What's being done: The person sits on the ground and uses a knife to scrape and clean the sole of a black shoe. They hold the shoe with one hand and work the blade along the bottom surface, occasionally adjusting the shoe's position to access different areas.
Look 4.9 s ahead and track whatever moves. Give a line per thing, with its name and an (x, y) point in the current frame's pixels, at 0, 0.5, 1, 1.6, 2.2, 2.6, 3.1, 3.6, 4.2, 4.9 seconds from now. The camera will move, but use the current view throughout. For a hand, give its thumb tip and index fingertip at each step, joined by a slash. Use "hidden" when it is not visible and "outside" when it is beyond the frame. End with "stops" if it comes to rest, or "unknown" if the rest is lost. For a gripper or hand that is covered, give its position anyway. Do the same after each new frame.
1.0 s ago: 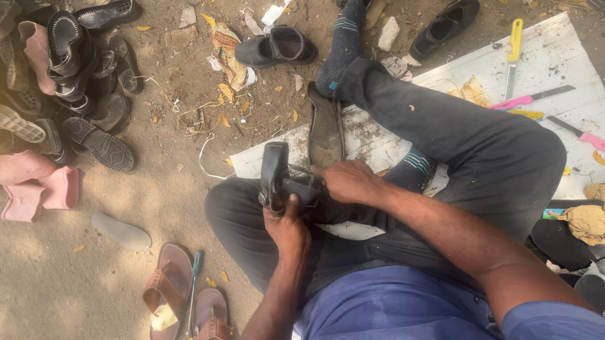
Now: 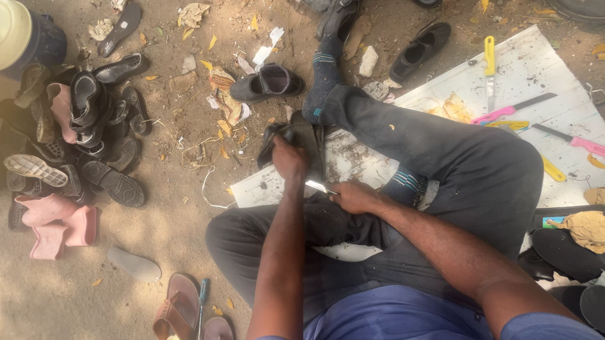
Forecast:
black buckled shoe: (286, 138) (568, 174) outside stops
steel-bladed knife: (324, 189) (321, 192) (333, 153) (327, 148) (334, 138) (332, 156) (317, 161) (316, 161) (313, 155) (308, 173)
detached dark shoe sole: (315, 151) (315, 151) (313, 164) (70, 95) (69, 89) stops
black strap shoe: (267, 85) (267, 85) (267, 85) (267, 85) (278, 129) (280, 142) (284, 148) (285, 148) (290, 144) (291, 143)
left hand: (296, 148)/(283, 138) (573, 255)/(546, 182) (298, 169)/(295, 178) (173, 92)/(143, 94) (274, 164)/(274, 157) (286, 157)/(287, 156) (297, 159)/(294, 156) stops
right hand: (329, 198)/(322, 184) (334, 203)/(327, 189) (340, 169)/(338, 147) (333, 164)/(331, 143) (337, 155)/(338, 137) (339, 175)/(338, 157) (329, 175)/(327, 159) (326, 177)/(327, 162) (324, 168)/(324, 155) (316, 182)/(316, 175)

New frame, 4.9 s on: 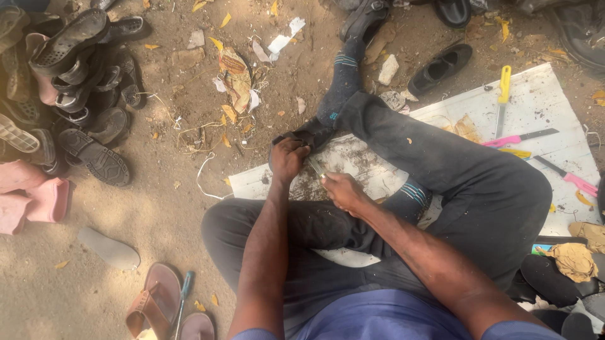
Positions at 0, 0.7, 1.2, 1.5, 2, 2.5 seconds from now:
steel-bladed knife: (318, 170) (305, 190) (323, 179) (331, 167) (333, 162) (346, 186)
black strap shoe: (302, 139) (305, 142) (312, 142) (308, 144) (314, 140) (323, 141)
left hand: (306, 152)/(307, 149) (294, 137)/(295, 139) (316, 161)/(316, 163) (331, 162)/(326, 162) (334, 158)/(331, 160) (337, 157)/(333, 159)
right hand: (325, 181)/(324, 173) (304, 198)/(307, 197) (322, 184)/(321, 178) (338, 177)/(341, 178) (340, 173)/(340, 176) (346, 193)/(348, 191)

